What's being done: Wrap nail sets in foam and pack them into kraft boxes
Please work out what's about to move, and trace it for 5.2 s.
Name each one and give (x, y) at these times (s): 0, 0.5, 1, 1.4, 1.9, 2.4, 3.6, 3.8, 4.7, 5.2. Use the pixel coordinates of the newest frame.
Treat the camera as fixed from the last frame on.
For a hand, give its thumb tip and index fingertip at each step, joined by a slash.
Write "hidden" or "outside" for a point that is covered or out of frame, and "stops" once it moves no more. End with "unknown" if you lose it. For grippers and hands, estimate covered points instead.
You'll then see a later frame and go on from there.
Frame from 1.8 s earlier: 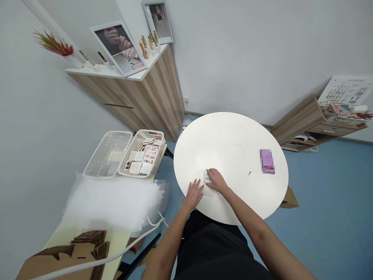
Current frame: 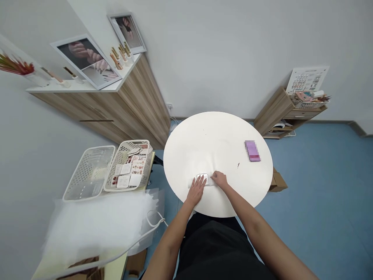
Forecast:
white foam sheet: (203, 175) (204, 175) (205, 182) (203, 175) (208, 173) (201, 174) (201, 168) stops
left hand: (200, 188)/(207, 180) (201, 185)/(206, 176) (203, 186)/(204, 182) (199, 174)/(199, 174) (200, 180)/(204, 171) (200, 185)/(205, 173) (202, 181)/(205, 177) (202, 185)/(206, 179) (199, 164)/(200, 160) (198, 166)/(198, 166)
right hand: (213, 176)/(213, 176) (209, 182)/(204, 177) (210, 184)/(208, 183) (208, 173)/(206, 169) (215, 175)/(221, 168) (208, 176)/(207, 171) (205, 181)/(202, 170) (207, 182)/(202, 170) (209, 173)/(206, 164) (209, 177)/(202, 168)

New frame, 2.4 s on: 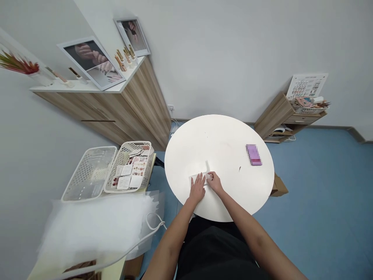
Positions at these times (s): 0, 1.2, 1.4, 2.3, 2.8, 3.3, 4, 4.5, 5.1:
white foam sheet: (202, 177) (203, 171) (202, 170) (203, 167) (203, 169) (201, 171) (203, 179) stops
left hand: (201, 188)/(206, 176) (203, 184)/(206, 180) (203, 188)/(207, 182) (200, 167)/(202, 162) (199, 169)/(199, 168) (190, 182)/(187, 176) outside outside outside
right hand: (209, 179)/(209, 174) (206, 184)/(203, 173) (208, 185)/(203, 172) (211, 176)/(207, 166) (210, 180)/(203, 171) (206, 178)/(198, 171) (138, 267)/(124, 273) outside outside

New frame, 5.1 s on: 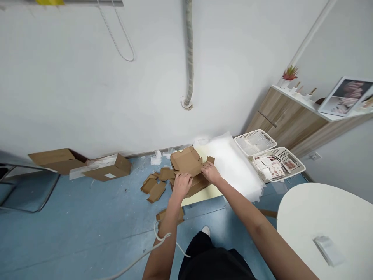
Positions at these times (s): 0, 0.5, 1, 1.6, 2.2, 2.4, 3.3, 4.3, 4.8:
kraft mailer box: (192, 170) (250, 166) outside outside outside outside outside outside outside
left hand: (191, 178)/(193, 180) (243, 178)/(246, 177) outside outside (324, 276)/outside outside outside unknown
right hand: (204, 171)/(202, 174) (262, 173)/(257, 177) outside outside outside outside outside outside outside

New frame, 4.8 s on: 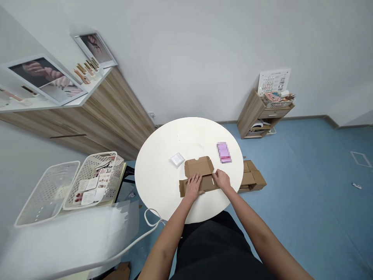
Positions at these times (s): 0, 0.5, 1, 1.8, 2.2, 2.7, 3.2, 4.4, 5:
left hand: (203, 191)/(203, 175) (202, 192)/(203, 176) (201, 193)/(203, 175) (201, 194)/(203, 175) (200, 194)/(204, 174) (198, 191)/(202, 174) (186, 185)/(185, 189) (189, 178)/(192, 177) (181, 177)/(184, 181)
right hand: (216, 174)/(216, 176) (215, 184)/(215, 186) (225, 176)/(221, 180) (212, 183)/(214, 183) (210, 181)/(213, 177) (204, 194)/(204, 174) stops

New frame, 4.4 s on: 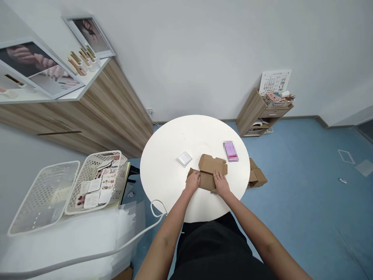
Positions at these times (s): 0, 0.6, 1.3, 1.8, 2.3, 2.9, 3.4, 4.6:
white foam sheet: (185, 159) (185, 159) (185, 159) (185, 159) (184, 158) (190, 158) (203, 168) (202, 170)
kraft mailer box: (210, 174) (210, 174) (211, 174) (211, 172) (207, 163) (207, 162) (208, 162) (204, 163)
left hand: (199, 177)/(201, 175) (190, 176)/(193, 180) (199, 178)/(199, 178) (196, 175)/(199, 174) (182, 160)/(177, 155) (187, 158)/(187, 158) (200, 169)/(201, 165) (194, 152)/(192, 149)
right hand: (212, 192)/(213, 172) (212, 192)/(213, 172) (211, 192)/(212, 172) (208, 190)/(212, 171) (201, 180)/(208, 163) (201, 180)/(208, 163) (202, 181)/(207, 163) (216, 153)/(215, 153)

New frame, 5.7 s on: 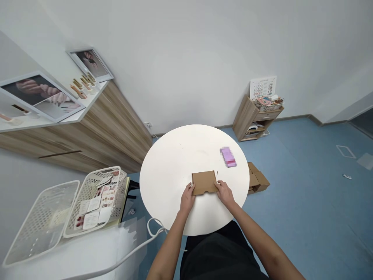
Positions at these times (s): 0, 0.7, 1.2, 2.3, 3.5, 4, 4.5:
kraft mailer box: (204, 183) (203, 180) (203, 180) (201, 177) (199, 179) (203, 185) (248, 181)
left hand: (192, 196)/(195, 183) (192, 189)/(193, 181) (191, 178)/(193, 178) (189, 175)/(190, 177) (192, 187)/(190, 179) (191, 185)/(190, 186) (241, 189)/(232, 182)
right hand: (222, 191)/(214, 182) (218, 188)/(214, 180) (214, 176)/(213, 181) (211, 173)/(210, 171) (213, 185)/(210, 171) (214, 184)/(213, 183) (267, 186)/(262, 181)

